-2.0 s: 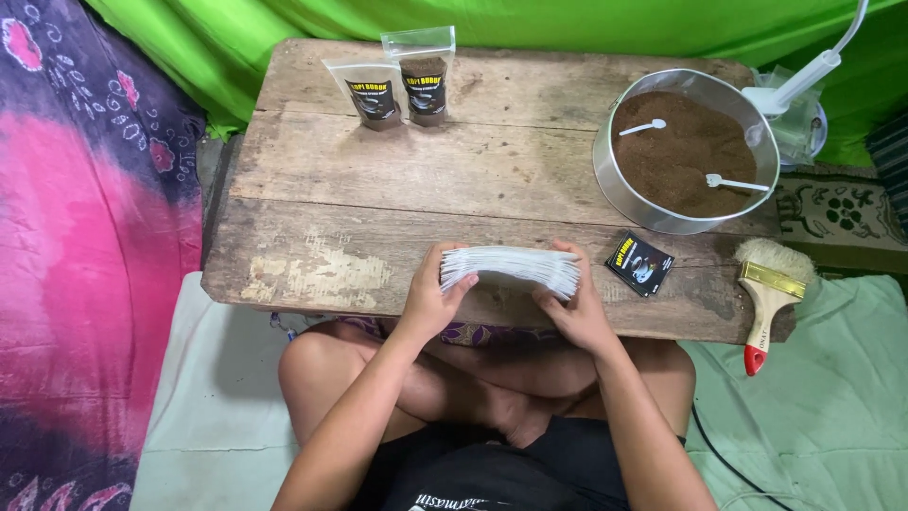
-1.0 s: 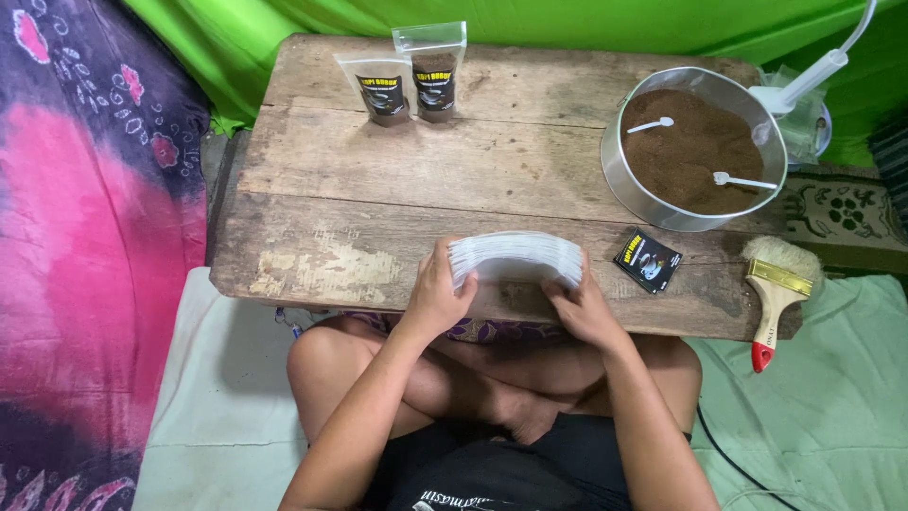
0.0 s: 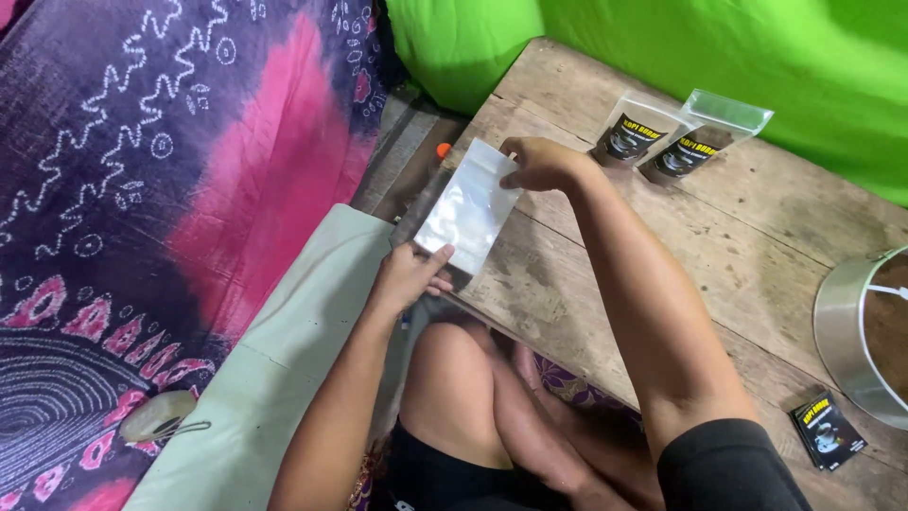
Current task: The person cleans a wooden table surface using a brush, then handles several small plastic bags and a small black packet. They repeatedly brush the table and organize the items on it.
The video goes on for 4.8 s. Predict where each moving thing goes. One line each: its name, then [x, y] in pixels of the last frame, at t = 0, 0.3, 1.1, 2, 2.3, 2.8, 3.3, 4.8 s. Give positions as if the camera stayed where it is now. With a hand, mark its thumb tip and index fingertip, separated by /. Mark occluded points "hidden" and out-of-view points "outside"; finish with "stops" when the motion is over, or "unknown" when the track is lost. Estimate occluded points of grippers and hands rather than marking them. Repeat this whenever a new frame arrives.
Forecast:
stack of clear plastic bags: [470, 206] [472, 205] [488, 215] stops
stack of black coffee labels: [827, 430] [827, 430] [820, 446] [815, 432] [807, 432] [804, 435] [799, 447] [670, 458]
left hand: [454, 247]/[435, 250] [448, 242]/[440, 267] [663, 392]/[659, 390] [793, 430]/[813, 398] [788, 425]/[797, 391] [792, 433]/[808, 391] [792, 435]/[825, 402] [650, 447]/[632, 423]
right hand: [506, 183]/[504, 163] [507, 183]/[506, 160] [834, 469]/[829, 452] [818, 461]/[865, 443] [806, 460]/[852, 438] [795, 458]/[832, 438] [795, 469]/[851, 435] [695, 476]/[699, 470]

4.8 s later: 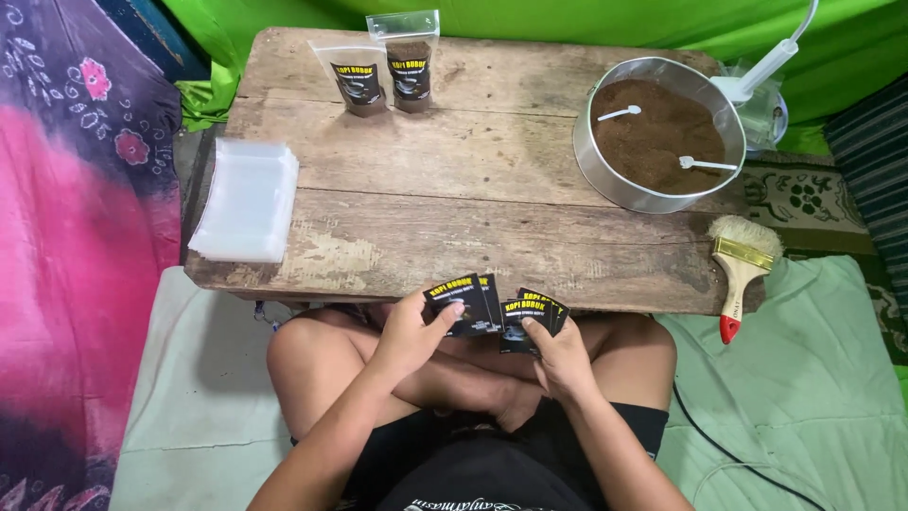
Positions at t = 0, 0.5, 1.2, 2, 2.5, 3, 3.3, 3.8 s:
stack of black coffee labels: [495, 311] [509, 328] [523, 345] [521, 333] [463, 310] [353, 152] [322, 121] [269, 125]
left hand: [467, 310]/[455, 300] [500, 335]/[476, 297] [514, 385]/[540, 316] [510, 367]/[498, 293] [455, 321]/[464, 320] [262, 224]/[253, 204] [258, 233]/[243, 224] [258, 231]/[246, 221]
right hand: [520, 313]/[525, 307] [514, 315]/[509, 316] [511, 344]/[500, 294] [515, 325]/[518, 289] [478, 305]/[471, 279] [397, 153]/[395, 144] [356, 117]/[356, 111] [303, 131]/[297, 123]

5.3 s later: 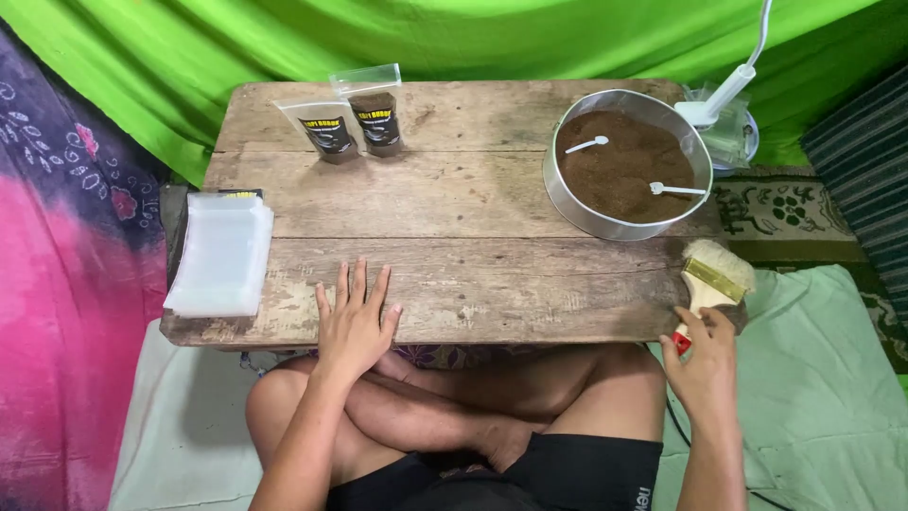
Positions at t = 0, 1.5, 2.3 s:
paintbrush with red-tipped handle: [708, 288] [435, 408] [708, 269]
left hand: [397, 307]/[383, 265] [373, 307]/[384, 284] [360, 314]/[370, 296]
right hand: [663, 340]/[678, 313] [442, 426]/[436, 414] [690, 308]/[684, 285]

